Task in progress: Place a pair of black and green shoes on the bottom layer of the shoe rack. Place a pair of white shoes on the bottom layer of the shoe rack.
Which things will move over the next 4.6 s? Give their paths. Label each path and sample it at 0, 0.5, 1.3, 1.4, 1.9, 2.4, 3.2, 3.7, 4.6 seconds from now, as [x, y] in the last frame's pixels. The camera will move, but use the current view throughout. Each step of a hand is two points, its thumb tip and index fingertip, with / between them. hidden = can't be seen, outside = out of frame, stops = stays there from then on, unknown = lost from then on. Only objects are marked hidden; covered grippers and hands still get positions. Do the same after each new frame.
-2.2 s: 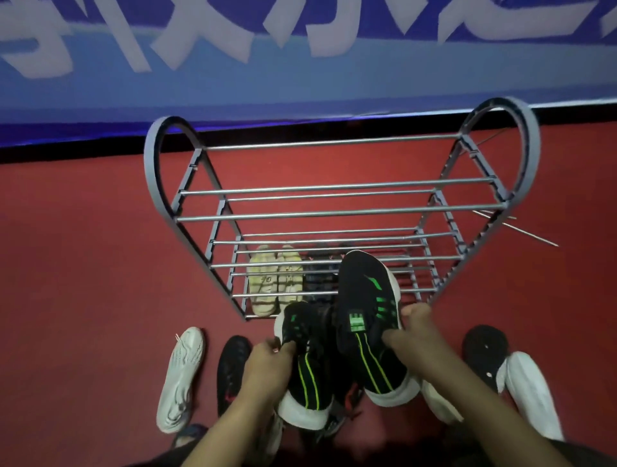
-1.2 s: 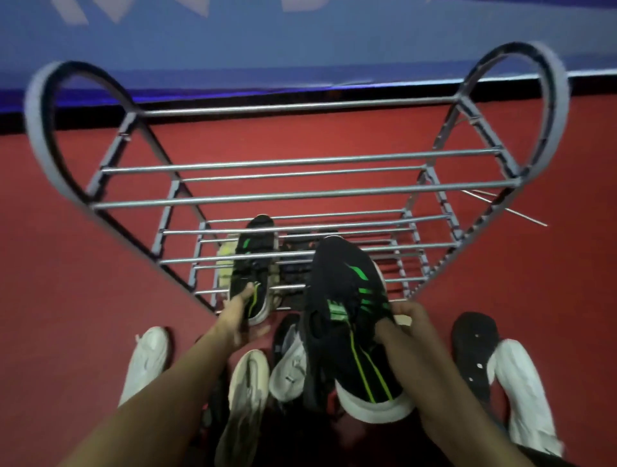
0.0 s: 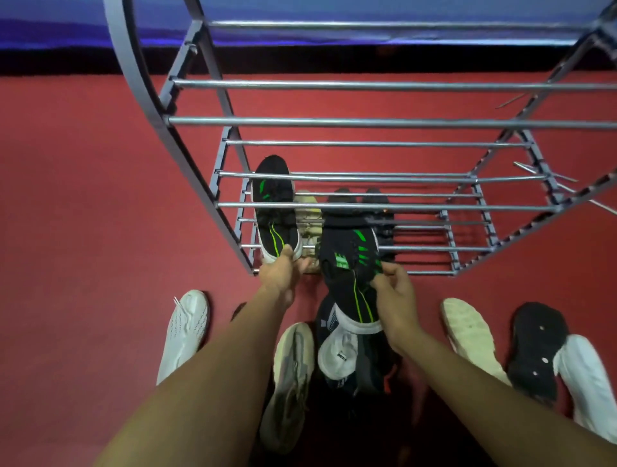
black sneaker with green stripes: [276, 207] [264, 204] [266, 204] [263, 205] [268, 210] stops
black sneaker with green stripes: [350, 270] [325, 213] [317, 209] [307, 207] stops
white sneaker with black heel lettering: [338, 350] [338, 350] [338, 350] [338, 350] [338, 350] [338, 350] [360, 332] [348, 341] [395, 336]
left hand: [292, 248]/[293, 252] [268, 239]/[264, 254] [262, 243]/[261, 254] [257, 243]/[260, 256] [311, 278]/[312, 290] [369, 409]/[345, 400] [359, 355]/[332, 332] [345, 360]/[309, 342] [375, 451]/[385, 453]
right hand: [373, 279]/[373, 270] [339, 227]/[350, 227] [307, 264]/[320, 243] [299, 260]/[309, 242] [349, 297]/[340, 286] [478, 389]/[472, 385] [477, 345]/[496, 356] [444, 369]/[471, 376] [418, 375]/[400, 363]

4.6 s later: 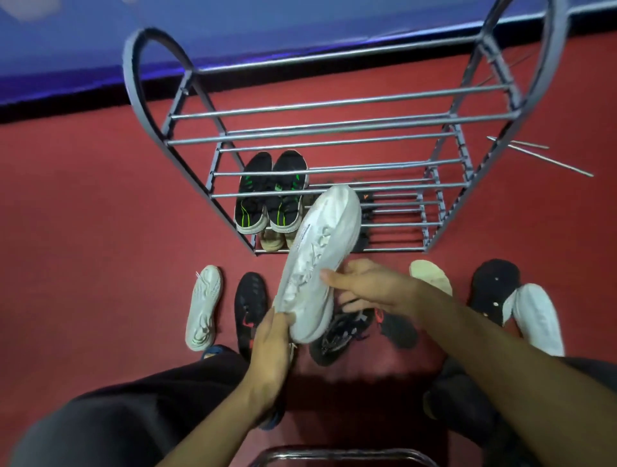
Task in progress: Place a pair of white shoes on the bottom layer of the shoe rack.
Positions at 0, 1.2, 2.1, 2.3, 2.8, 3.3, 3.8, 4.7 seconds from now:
white sneaker with black heel lettering: [319, 262] [334, 261] [345, 310] [376, 304] [385, 309] [407, 319] [405, 304] [334, 195]
white sneaker with black heel lettering: [538, 320] [538, 320] [538, 320] [538, 320] [533, 330] [533, 329] [443, 328] [382, 192]
left hand: [292, 318]/[304, 325] [218, 322]/[202, 318] [358, 303]/[349, 318] [386, 307]/[381, 312] [391, 312]/[391, 320] [412, 321]/[408, 331] [421, 305]/[413, 308] [324, 195]/[321, 203]
right hand: [317, 274]/[325, 280] [339, 271]/[336, 274] [469, 314]/[481, 325] [521, 331]/[549, 344] [510, 355]/[521, 356] [515, 342]/[528, 348] [430, 304]/[433, 310] [376, 220]/[395, 199]

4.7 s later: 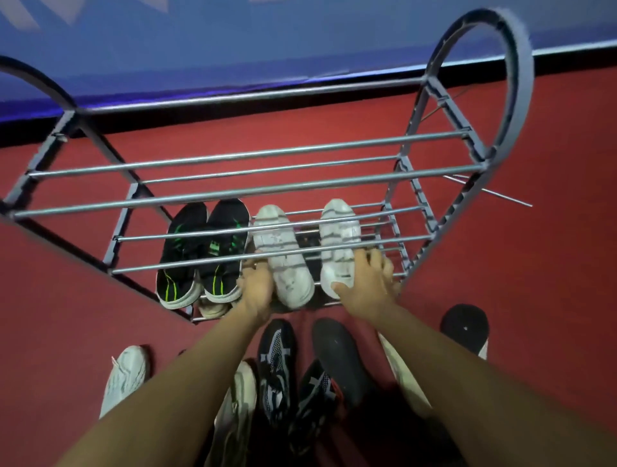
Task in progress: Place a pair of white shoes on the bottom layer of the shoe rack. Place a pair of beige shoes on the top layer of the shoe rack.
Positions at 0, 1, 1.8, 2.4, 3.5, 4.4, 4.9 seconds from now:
white sneaker with black heel lettering: [282, 255] [276, 245] stops
white sneaker with black heel lettering: [338, 246] [334, 241] [315, 237] stops
beige sneaker: [234, 414] [234, 414] [234, 414] [234, 414] [235, 443] outside [367, 447]
left hand: [270, 256]/[268, 263] [282, 295]/[273, 284] [283, 286]/[269, 283] [258, 398]/[255, 393] [231, 429]/[223, 423] [258, 430]/[232, 412] outside/[324, 454]
right hand: [335, 284]/[354, 255] [306, 292]/[334, 270] [305, 276]/[323, 263] [305, 353]/[316, 342] [319, 375]/[338, 363] [307, 409]/[327, 390] [311, 354]/[325, 329]

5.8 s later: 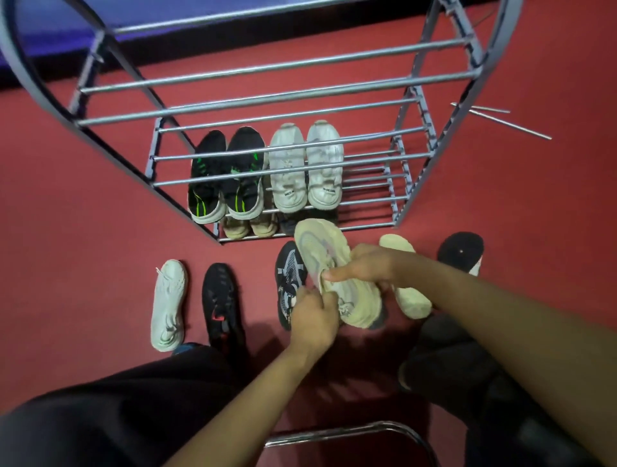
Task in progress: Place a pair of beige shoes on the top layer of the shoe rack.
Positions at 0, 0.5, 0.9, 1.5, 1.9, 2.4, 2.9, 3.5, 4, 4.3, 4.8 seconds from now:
beige sneaker: [336, 272] [457, 244] [509, 221] [492, 226] [462, 227] [433, 245] [351, 268] [272, 171] [236, 127] [234, 127] [216, 125]
beige sneaker: [405, 276] [405, 276] [405, 276] [409, 262] [359, 282] [359, 293] [285, 290] [204, 177] [180, 144] [177, 136] [173, 135]
left hand: [329, 292]/[329, 308] [363, 316]/[358, 323] [420, 316]/[409, 318] [428, 287]/[410, 293] [357, 348]/[337, 304] [365, 305]/[337, 305] [287, 297]/[287, 312] [200, 182]/[214, 201] [163, 146]/[154, 163] [196, 162]/[170, 162] [185, 174]/[163, 157]
right hand: [322, 279]/[341, 278] [451, 235]/[462, 240] [514, 223]/[519, 225] [486, 215]/[497, 229] [463, 220]/[471, 226] [436, 230]/[439, 240] [352, 263]/[354, 270] [277, 165]/[274, 186] [222, 123]/[240, 134] [216, 176]/[235, 138] [199, 171]/[210, 140]

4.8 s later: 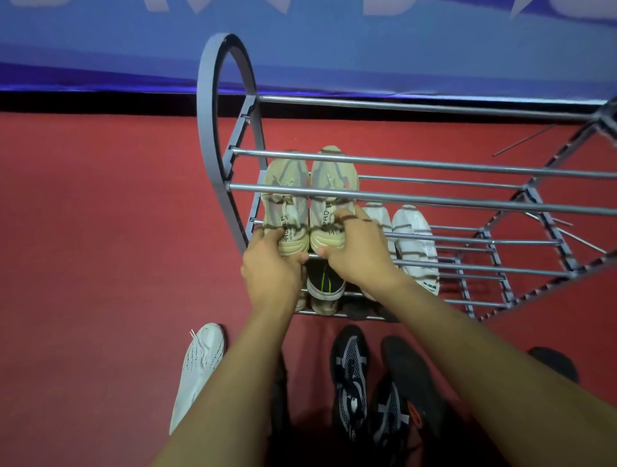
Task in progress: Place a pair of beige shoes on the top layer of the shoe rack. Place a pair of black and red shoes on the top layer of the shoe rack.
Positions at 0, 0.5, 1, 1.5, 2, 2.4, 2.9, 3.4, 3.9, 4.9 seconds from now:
black sneaker with red tabs: [280, 400] [280, 400] [280, 400] [280, 400] [272, 392] [271, 400] [351, 404] [474, 415] [385, 417] [407, 421]
black sneaker with red tabs: [415, 383] [415, 383] [415, 383] [415, 383] [415, 383] [415, 383] [415, 383] [415, 383] [415, 383] [448, 441]
left hand: [303, 250]/[280, 226] [291, 255]/[271, 226] [437, 414]/[418, 410] [300, 422]/[268, 421] [296, 433]/[281, 436] [287, 463]/[283, 464] [356, 394]/[354, 394] [476, 413]/[456, 407] [394, 405]/[399, 409] [424, 415]/[426, 420]
right hand: [317, 249]/[333, 217] [326, 261]/[342, 229] [433, 444]/[436, 445] [419, 374]/[426, 364] [442, 394]/[454, 381] [463, 408]/[473, 405] [466, 381]/[469, 393] [476, 443]/[455, 411] [487, 414]/[497, 412] outside

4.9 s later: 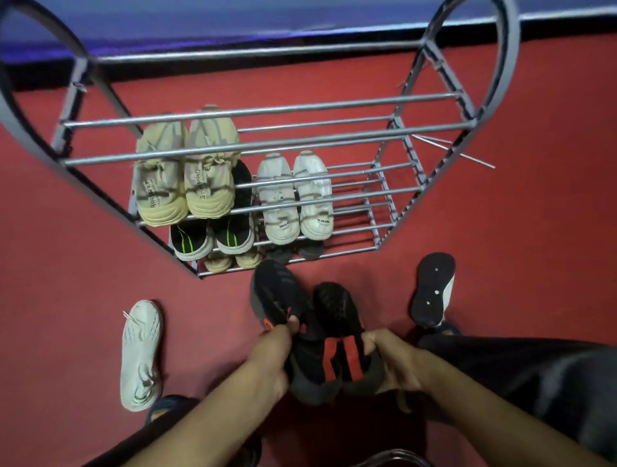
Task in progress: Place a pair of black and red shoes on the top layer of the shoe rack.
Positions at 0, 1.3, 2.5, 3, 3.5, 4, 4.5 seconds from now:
black sneaker with red tabs: [293, 329] [276, 277] [261, 154] stops
black sneaker with red tabs: [346, 337] [315, 149] [327, 148] [327, 148] [313, 149] [313, 151] [307, 154]
left hand: [302, 321]/[310, 325] [264, 256]/[283, 260] [251, 194]/[282, 208] unknown
right hand: [362, 359]/[346, 362] [351, 151]/[351, 149] [284, 170]/[286, 161] unknown

